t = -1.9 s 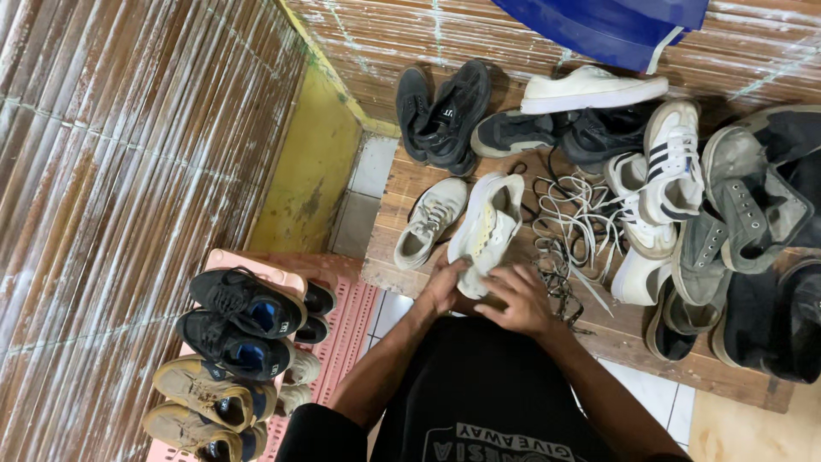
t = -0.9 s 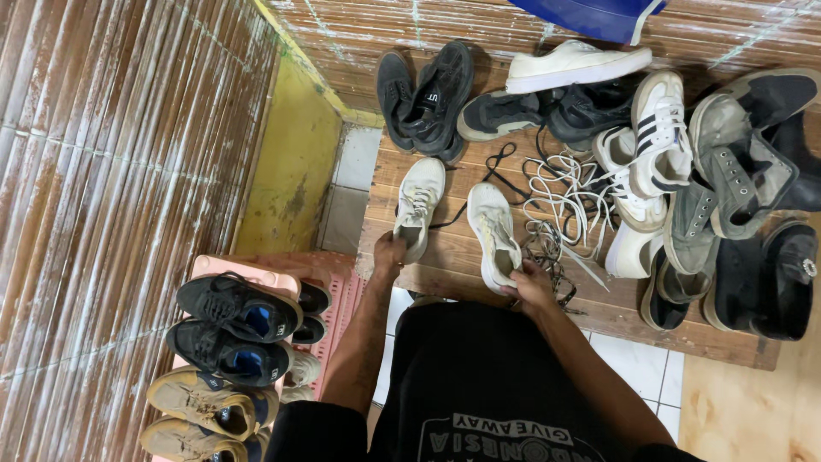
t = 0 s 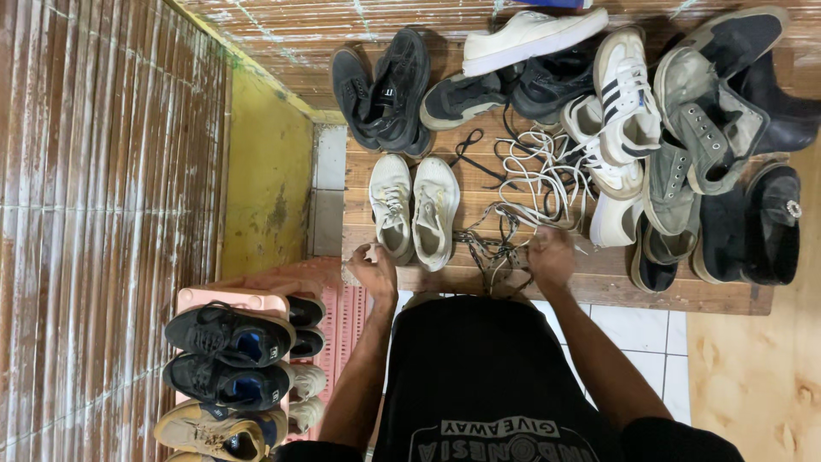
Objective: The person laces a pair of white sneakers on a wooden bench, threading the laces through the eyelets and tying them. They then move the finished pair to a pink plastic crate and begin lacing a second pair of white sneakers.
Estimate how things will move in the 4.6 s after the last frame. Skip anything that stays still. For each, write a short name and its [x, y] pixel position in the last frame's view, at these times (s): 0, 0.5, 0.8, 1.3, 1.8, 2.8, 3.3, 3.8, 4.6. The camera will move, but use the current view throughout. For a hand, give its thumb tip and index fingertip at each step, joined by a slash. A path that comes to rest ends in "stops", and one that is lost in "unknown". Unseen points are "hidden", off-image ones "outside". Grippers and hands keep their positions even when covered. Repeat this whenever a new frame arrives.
white sneaker being laced: [435, 212] [435, 212] [435, 212] [435, 212] [435, 212] [461, 213] [457, 221] [471, 200] [434, 224]
flat white shoelace: [526, 218] [533, 223] [540, 231] [418, 192] [375, 215] [404, 224] [402, 222] [375, 211] [410, 193]
dark speckled shoelace: [490, 254] [490, 254] [490, 254] [488, 251] [499, 251] [473, 312] stops
left hand: [380, 245]/[372, 243] [472, 262]/[476, 236] [531, 238]/[539, 233] [274, 193]/[312, 193] [322, 189]/[351, 191] [361, 177]/[378, 179] [372, 188]/[388, 192] [333, 198]/[351, 196] [376, 172]/[393, 173]
right hand: [533, 234]/[541, 231] [545, 226]/[546, 223] [555, 218]/[547, 211] [482, 268]/[486, 240] [530, 230]/[531, 220] [520, 200]/[520, 184] [490, 201]/[467, 174] [506, 217]/[514, 211] [457, 213]/[453, 215]

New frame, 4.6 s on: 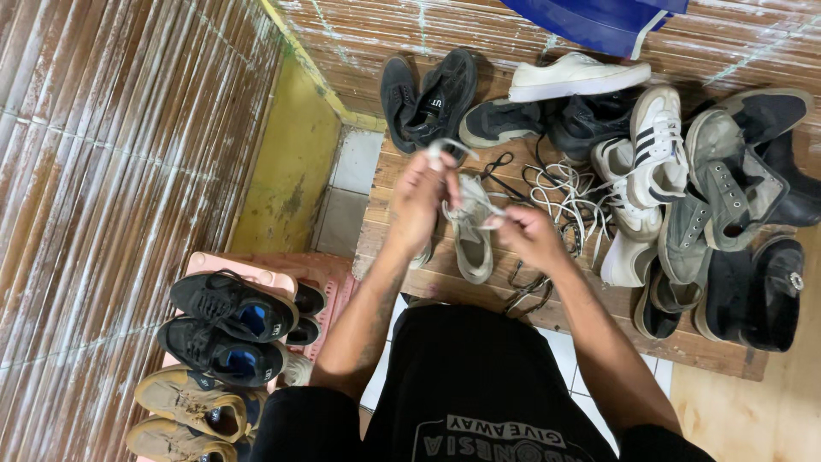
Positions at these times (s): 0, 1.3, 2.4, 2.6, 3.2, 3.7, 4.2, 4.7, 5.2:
white sneaker being laced: [471, 231] [471, 231] [487, 221] [478, 218] stops
flat white shoelace: [471, 186] [468, 171] [495, 231] [514, 214] [505, 217] [508, 218] [502, 219] [499, 224] [495, 224]
left hand: [440, 162]/[456, 166] [426, 162]/[426, 157] [463, 240]/[460, 227] [482, 240]/[485, 232] [488, 226]/[486, 218] [492, 228]/[496, 224] [489, 235]/[497, 231] [491, 232]/[495, 227] [490, 224]/[495, 218]
right hand: [494, 222]/[489, 224] [529, 194]/[527, 198] [493, 229]/[493, 224] [509, 214]/[510, 208] [503, 212]/[508, 211] [505, 214]/[511, 213] [501, 216]/[505, 217] [502, 222]/[502, 224] [496, 222]/[494, 220]

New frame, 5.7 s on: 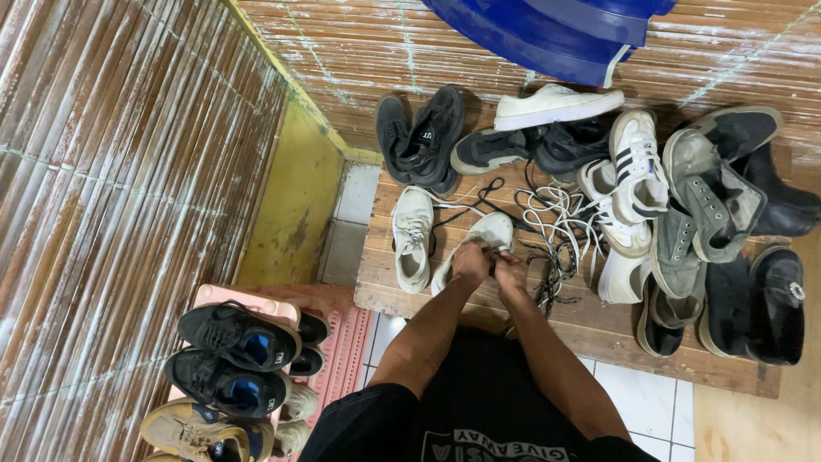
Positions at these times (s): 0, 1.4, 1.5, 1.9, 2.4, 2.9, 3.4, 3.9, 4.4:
flat white shoelace: [494, 250] [463, 240] [458, 243] [467, 245] [460, 249] [460, 249] [464, 247] [458, 246] [452, 246]
left hand: [490, 252]/[488, 250] [445, 248]/[442, 244] [452, 245]/[448, 241] [454, 251]/[455, 245] [455, 253]/[460, 250] [453, 247]/[458, 257] [458, 253]/[461, 250] [427, 240]/[431, 241] [396, 250]/[399, 250]
right hand: [495, 254]/[495, 248] [476, 244]/[480, 226] [461, 246]/[463, 231] [478, 246]/[479, 242] [465, 254]/[466, 251] [465, 256]/[468, 254] [465, 255]/[467, 251] [476, 263]/[500, 245] [485, 259]/[498, 249]

